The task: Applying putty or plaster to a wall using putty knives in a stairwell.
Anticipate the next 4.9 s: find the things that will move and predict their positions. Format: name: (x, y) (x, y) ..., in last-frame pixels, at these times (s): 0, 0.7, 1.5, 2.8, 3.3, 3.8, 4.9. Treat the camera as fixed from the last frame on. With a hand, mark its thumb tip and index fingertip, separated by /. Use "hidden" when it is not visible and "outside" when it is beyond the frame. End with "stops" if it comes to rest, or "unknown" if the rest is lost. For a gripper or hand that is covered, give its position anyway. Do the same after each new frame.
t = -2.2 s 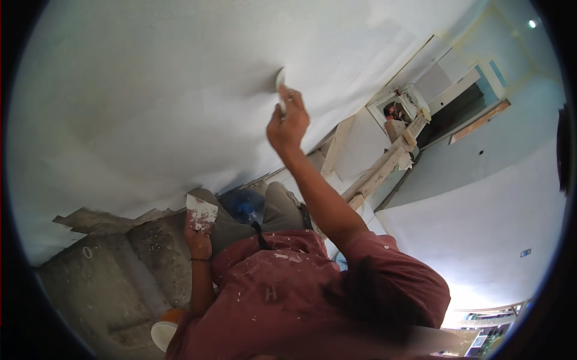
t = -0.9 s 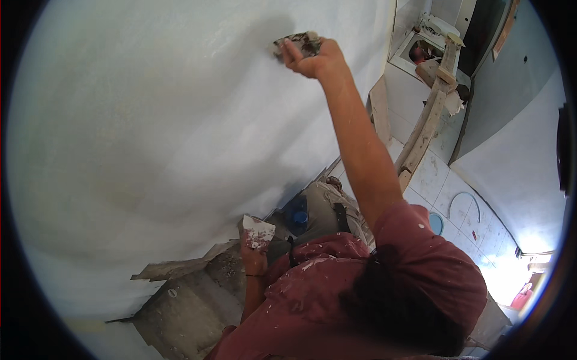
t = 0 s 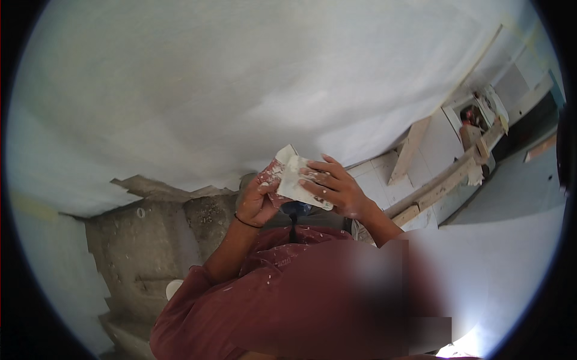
red putty scraper smeared with white plaster: (276, 167) (279, 188) (241, 199) (272, 194) (249, 198) (256, 193) (241, 209)
white plaster-coated scraper with green marks: (305, 182) (320, 168) (275, 90) (349, 92) (371, 97) (228, 84) (257, 170)
left hand: (276, 184)/(284, 164) (261, 201)/(278, 185) (239, 208)/(240, 190) (264, 204)/(271, 187) (245, 210)/(246, 193) (252, 205)/(250, 189) (234, 216)/(232, 198)
right hand: (318, 198)/(306, 182) (335, 161)/(323, 154) (273, 116)/(277, 86) (350, 104)/(346, 87) (370, 111)/(374, 96) (229, 106)/(231, 76) (267, 179)/(257, 172)

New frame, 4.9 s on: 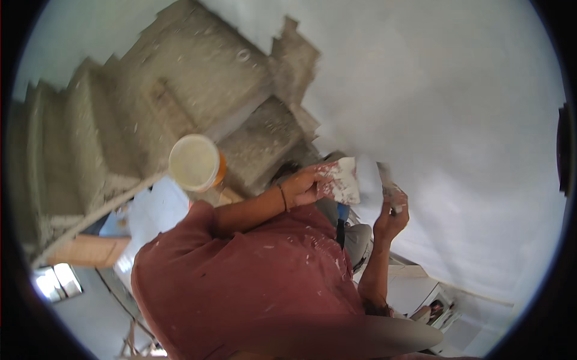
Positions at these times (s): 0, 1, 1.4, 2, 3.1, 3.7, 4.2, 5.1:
red putty scraper smeared with white plaster: (338, 181) (143, 158) (163, 154) (163, 159) (142, 159) (251, 138) (291, 139) hidden
white plaster-coated scraper with green marks: (389, 185) (203, 152) (198, 161) (197, 166) (220, 136) (308, 101) (332, 119) (434, 20)
left hand: (330, 178)/(341, 165) (141, 170)/(147, 158) (165, 168)/(168, 159) (167, 174)/(170, 168) (138, 174)/(136, 164) (224, 139)/(238, 121) (265, 139)/(277, 113) (284, 144)/(273, 150)
right hand: (384, 198)/(388, 187) (225, 157)/(213, 146) (211, 172)/(201, 164) (209, 180)/(210, 177) (231, 136)/(225, 130) (322, 119)/(317, 102) (341, 140)/(337, 122) (454, 32)/(439, 12)

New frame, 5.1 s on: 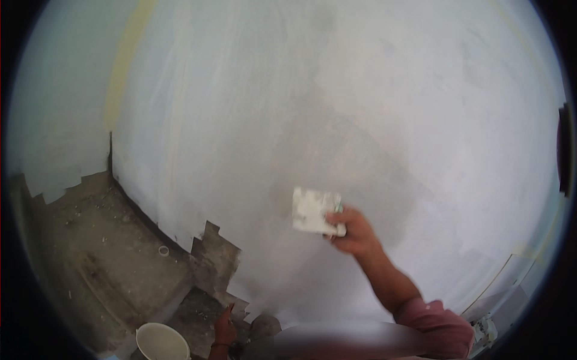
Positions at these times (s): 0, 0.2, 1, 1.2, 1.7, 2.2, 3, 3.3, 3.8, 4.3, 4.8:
red putty scraper smeared with white plaster: hidden hidden (240, 311) (237, 317) (238, 316) (239, 317) (243, 309) (256, 303) (263, 316) (257, 314) (233, 303)
white plaster-coated scraper with green marks: (318, 211) (316, 115) (273, 131) (263, 134) (243, 142) (252, 238) (284, 275) (283, 284) (280, 299) (282, 278) (278, 300)
left hand: (234, 320)/(231, 326) (233, 319)/(235, 304) (237, 324)/(243, 311) (237, 328)/(242, 316) (236, 327)/(242, 316) (236, 326)/(243, 315) (241, 316)/(237, 303) (250, 308)/(247, 295) (259, 315)/(261, 303) (248, 319)/(247, 303) (225, 313)/(223, 294)
right hand: (330, 213)/(320, 204) (329, 115)/(324, 104) (312, 7)/(312, 4) (312, 6)/(311, 4) (258, 151)/(259, 149) (257, 248)/(255, 239) (295, 279)/(287, 272) (288, 286)/(285, 282) (287, 292)/(285, 293) (290, 279)/(286, 278) (290, 303)/(279, 297)

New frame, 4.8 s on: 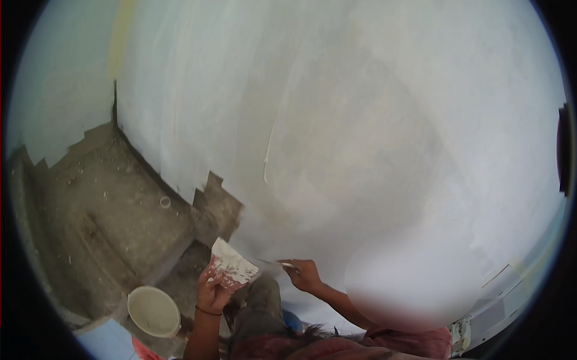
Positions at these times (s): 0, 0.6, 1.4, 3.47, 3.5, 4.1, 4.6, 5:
red putty scraper smeared with white plaster: (230, 266) (218, 258) stops
white plaster-coated scraper with green marks: (279, 264) (296, 204) (276, 174) (284, 135) (283, 144) (354, 26) (331, 59) (311, 86)
left hand: (219, 277)/(220, 255) (212, 266)/(209, 250) (210, 263)/(209, 249) (212, 263)/(210, 247) (212, 263)/(210, 247) (214, 262)/(212, 245) (213, 263)/(211, 246) (211, 264)/(208, 248)
right hand: (291, 268)/(281, 260) (304, 205)/(302, 203) (278, 188)/(276, 174) (286, 145)/(287, 133) (286, 158)/(286, 145) (377, 32)/(348, 24) outside (327, 102)/(318, 85)

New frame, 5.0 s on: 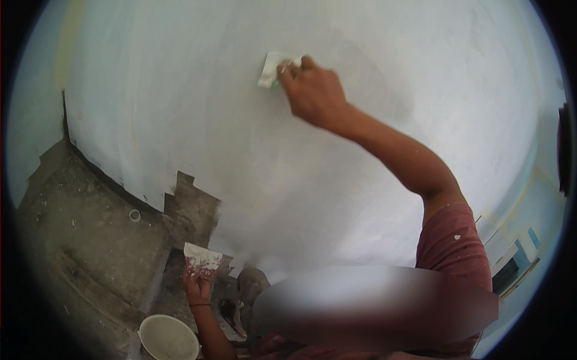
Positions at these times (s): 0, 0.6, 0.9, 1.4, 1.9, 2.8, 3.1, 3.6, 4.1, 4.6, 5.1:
red putty scraper smeared with white plaster: (201, 261) (202, 260) (203, 261) (205, 260) (206, 260) (205, 261) (218, 265) (288, 277) (285, 273) (315, 276) (273, 270)
white plaster-coated scraper with green marks: (280, 70) (281, 209) (315, 74) (265, 179) (238, 184) (280, 250) (303, 272) (303, 281) (328, 279) (322, 285) (361, 275)
left hand: (199, 270)/(190, 254) (200, 269)/(194, 253) (202, 271)/(194, 255) (201, 268)/(193, 253) (200, 267)/(195, 253) (199, 268)/(194, 254) (217, 275)/(209, 259) (281, 281)/(281, 272) (285, 277)/(281, 266) (300, 286)/(316, 277) (269, 279)/(270, 268)
right hand: (297, 85)/(287, 69) (289, 218)/(279, 205) (336, 89)/(327, 71) (274, 188)/(267, 172) (245, 192)/(242, 179) (289, 254)/(285, 245) (308, 271)/(303, 270) (311, 279)/(301, 276) (337, 281)/(325, 277) (328, 286)/(321, 282) (364, 279)/(361, 272)

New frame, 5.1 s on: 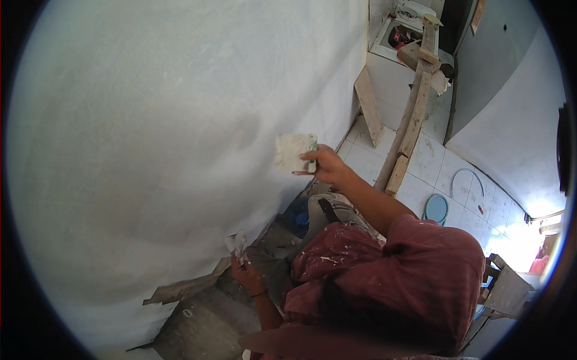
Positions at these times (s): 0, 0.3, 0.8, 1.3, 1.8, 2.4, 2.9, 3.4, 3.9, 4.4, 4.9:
red putty scraper smeared with white plaster: (237, 247) (216, 269) (205, 290) (208, 297) (207, 294) (217, 305) (216, 304) (214, 295) (210, 286) (216, 287) (217, 291)
white plaster-coated scraper with green marks: (296, 153) (315, 114) (301, 91) (324, 68) (246, 166) (203, 230) (213, 244) (271, 134) (335, 48) (307, 37) (321, 59)
left hand: (244, 256)/(234, 248) (228, 278)/(210, 271) (218, 298)/(198, 296) (220, 309)/(204, 300) (222, 298)/(206, 295) (232, 309)/(216, 307) (230, 309)/(216, 305) (227, 302)/(209, 298) (224, 293)/(202, 291) (229, 293)/(209, 290) (229, 298)/(215, 294)
right hand: (302, 156)/(294, 147) (319, 118)/(314, 108) (301, 106)/(302, 88) (325, 76)/(328, 74) (247, 179)/(245, 159) (199, 243)/(204, 220) (215, 237)/(213, 235) (291, 131)/(276, 134) (338, 40)/(334, 46) (311, 22)/(308, 25) (321, 66)/(318, 62)

